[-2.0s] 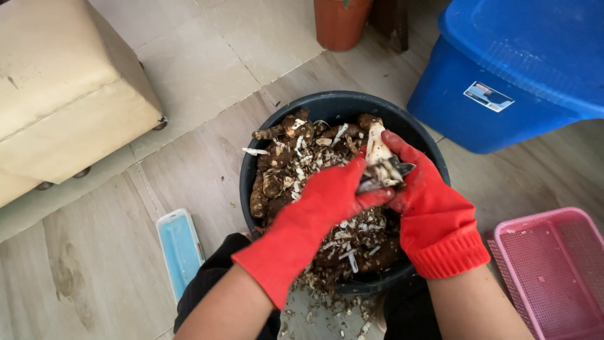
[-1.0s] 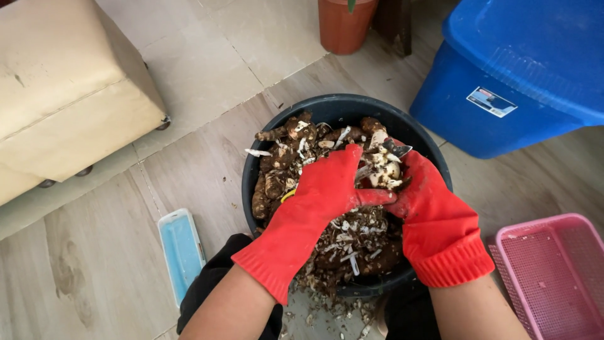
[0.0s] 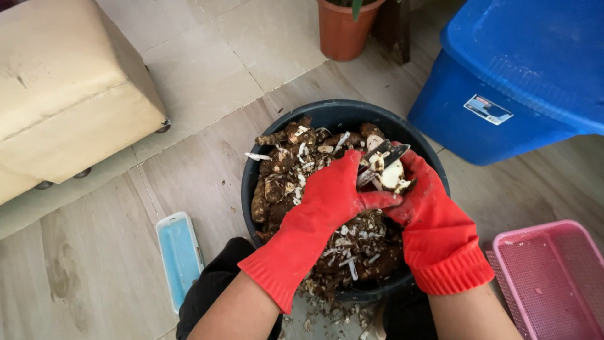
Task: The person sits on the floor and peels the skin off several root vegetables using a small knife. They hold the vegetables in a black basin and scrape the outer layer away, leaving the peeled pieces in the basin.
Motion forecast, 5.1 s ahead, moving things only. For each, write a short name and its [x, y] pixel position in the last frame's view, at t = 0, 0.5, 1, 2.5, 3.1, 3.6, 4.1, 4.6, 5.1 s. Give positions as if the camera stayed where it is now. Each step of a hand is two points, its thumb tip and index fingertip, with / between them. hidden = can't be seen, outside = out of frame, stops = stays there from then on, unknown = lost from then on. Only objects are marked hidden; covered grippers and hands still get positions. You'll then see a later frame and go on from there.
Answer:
yellow-handled peeler knife: [370, 170] [367, 173] [366, 170] [365, 168] [361, 175] [373, 188] [369, 182] [366, 160] [377, 177]
long tapered taro root: [388, 168] [384, 165] [383, 164] [385, 171] [385, 155] [385, 159] [383, 154] [390, 157] [387, 160]
left hand: [398, 196]/[362, 159] [394, 198]/[360, 150] [391, 190]/[358, 158] [377, 175]/[363, 176] [389, 199]/[352, 164] [393, 203]/[363, 185] [390, 183]/[365, 175] [353, 157]/[351, 155] [371, 179]/[366, 178]
right hand: [394, 139]/[392, 159] [393, 135]/[383, 149] [393, 136]/[380, 147] [398, 156]/[382, 161] [389, 142]/[375, 151] [397, 139]/[363, 155] [388, 135]/[363, 149] [402, 138]/[380, 153] [398, 141]/[370, 156]

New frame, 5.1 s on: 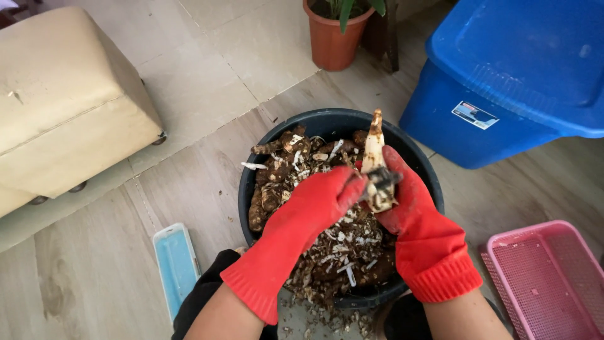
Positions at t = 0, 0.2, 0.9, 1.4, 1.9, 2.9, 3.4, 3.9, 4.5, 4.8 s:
yellow-handled peeler knife: [368, 182] [370, 176] [372, 177] [374, 182] [370, 182] [373, 173] [351, 161] [334, 147] [345, 171] [347, 184]
long tapered taro root: [377, 165] [376, 167] [382, 168] [382, 165] [388, 167] [382, 163] [384, 163] [389, 162] [371, 180] [369, 191]
left hand: [363, 184]/[358, 183] [366, 176]/[353, 172] [364, 177]/[352, 178] [369, 189]/[354, 191] [364, 192]/[352, 196] [373, 179]/[356, 186] [341, 167]/[329, 166] [338, 163]/[326, 153] [334, 184]/[338, 163] [339, 191]/[335, 175]
right hand: [388, 147]/[361, 162] [382, 146]/[364, 153] [386, 153]/[381, 149] [384, 151]/[376, 152] [392, 147]/[386, 146] [394, 148]/[368, 153] [395, 147]/[379, 152] [400, 147]/[372, 153] [369, 180]/[368, 157] [365, 199]/[363, 166]

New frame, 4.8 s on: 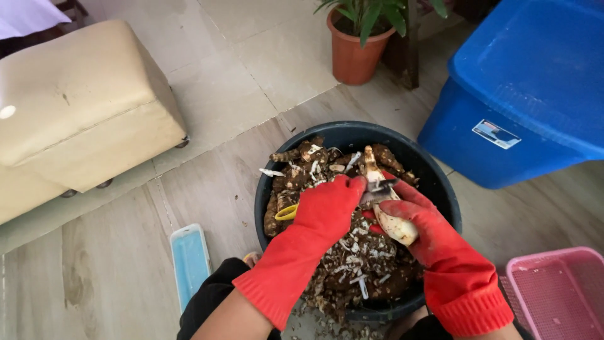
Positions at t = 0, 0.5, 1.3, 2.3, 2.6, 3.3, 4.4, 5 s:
yellow-handled peeler knife: [364, 194] [366, 198] [365, 198] [364, 201] [366, 204] [363, 179] [361, 189] [352, 189]
long tapered taro root: [387, 201] [382, 195] [380, 209] [390, 216] [388, 220] [381, 214] [379, 206] [380, 202]
left hand: [357, 200]/[353, 184] [351, 205]/[352, 194] [351, 208]/[358, 183] [357, 215]/[365, 201] [357, 217]/[365, 201] [372, 184]/[366, 171] [377, 202]/[361, 170] [371, 197]/[364, 178]
right hand: [383, 208]/[382, 176] [368, 213]/[382, 177] [353, 218]/[364, 200] [367, 246]/[366, 186] [365, 248]/[365, 192] [373, 203]/[374, 194] [351, 232]/[368, 185] [386, 225]/[380, 179]

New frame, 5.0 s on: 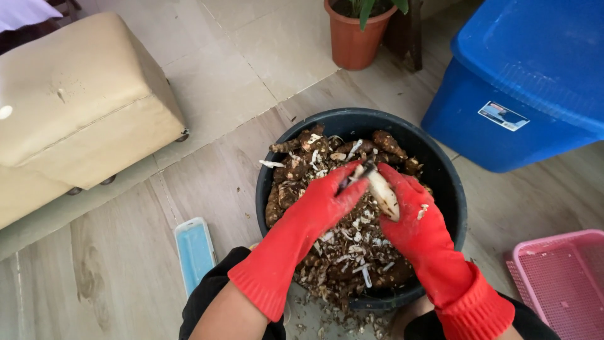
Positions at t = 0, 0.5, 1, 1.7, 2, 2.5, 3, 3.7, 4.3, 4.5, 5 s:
yellow-handled peeler knife: [351, 180] [386, 216] [391, 213] [379, 203] [382, 206] [385, 209] [382, 207] [375, 205] [377, 207] [375, 184] [370, 182]
long tapered taro root: [381, 192] [399, 183] [399, 180] [391, 181] [396, 180] [399, 180] [397, 185] [389, 185] [391, 185] [387, 197] [389, 196]
left hand: [370, 188]/[363, 169] [397, 237]/[379, 177] [406, 228]/[387, 173] [391, 220]/[375, 183] [392, 203]/[377, 186] [393, 228]/[383, 197] [388, 224]/[376, 183] [383, 217]/[373, 185] [378, 228]/[371, 187] [384, 197]/[371, 181] [385, 199]/[373, 180]
right hand: [387, 215]/[381, 169] [411, 168]/[403, 156] [411, 169]/[408, 170] [372, 208]/[387, 165] [372, 203]/[400, 158] [407, 161]/[388, 171] [363, 211]/[387, 165] [396, 169]/[387, 176] [403, 167]/[390, 177] [400, 167]/[387, 178] [394, 176]/[382, 184]

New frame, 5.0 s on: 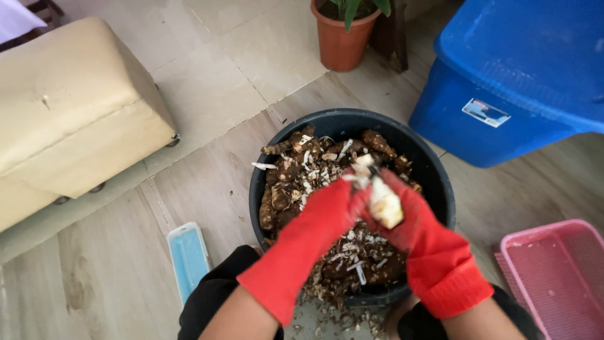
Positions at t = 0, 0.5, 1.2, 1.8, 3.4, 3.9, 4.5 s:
yellow-handled peeler knife: [360, 179] [353, 185] [359, 199] [341, 171] [307, 188] [324, 179] [328, 188]
left hand: [375, 196]/[363, 178] [361, 192]/[341, 190] [376, 210]/[354, 209] [364, 183]/[343, 201] [293, 184]/[301, 193] [319, 195]/[324, 175] [331, 200]/[323, 183]
right hand: [383, 173]/[373, 182] [360, 198]/[378, 171] [383, 177]/[383, 176] [382, 177]/[369, 182] [533, 316]/[534, 298] [384, 187]/[395, 181] [336, 209]/[362, 199]

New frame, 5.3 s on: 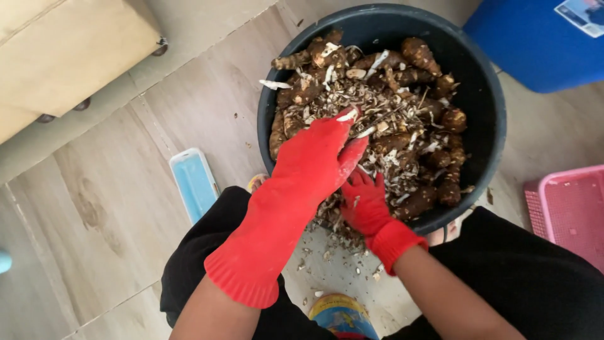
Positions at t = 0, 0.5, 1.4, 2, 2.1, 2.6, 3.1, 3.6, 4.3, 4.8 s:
yellow-handled peeler knife: [353, 135] [348, 136] [377, 127] [395, 97] [396, 96] [420, 125] [422, 146] [423, 119] [439, 137] [418, 106]
left hand: [360, 144]/[352, 116] [354, 140]/[347, 111] [369, 136]/[360, 118] [391, 97]/[377, 90] [388, 93]/[370, 90] [462, 117]/[420, 139] [413, 142]/[394, 142] [425, 121]/[404, 124] [441, 155]/[420, 162] [415, 116]/[404, 127]
right hand: [344, 210]/[339, 176] [409, 161]/[416, 169] [424, 136]/[443, 116] [452, 108]/[428, 92] [442, 104]/[423, 92] [426, 121]/[416, 107] [442, 101]/[426, 109] [445, 99]/[429, 110] [449, 100]/[433, 101] [445, 97]/[421, 106]

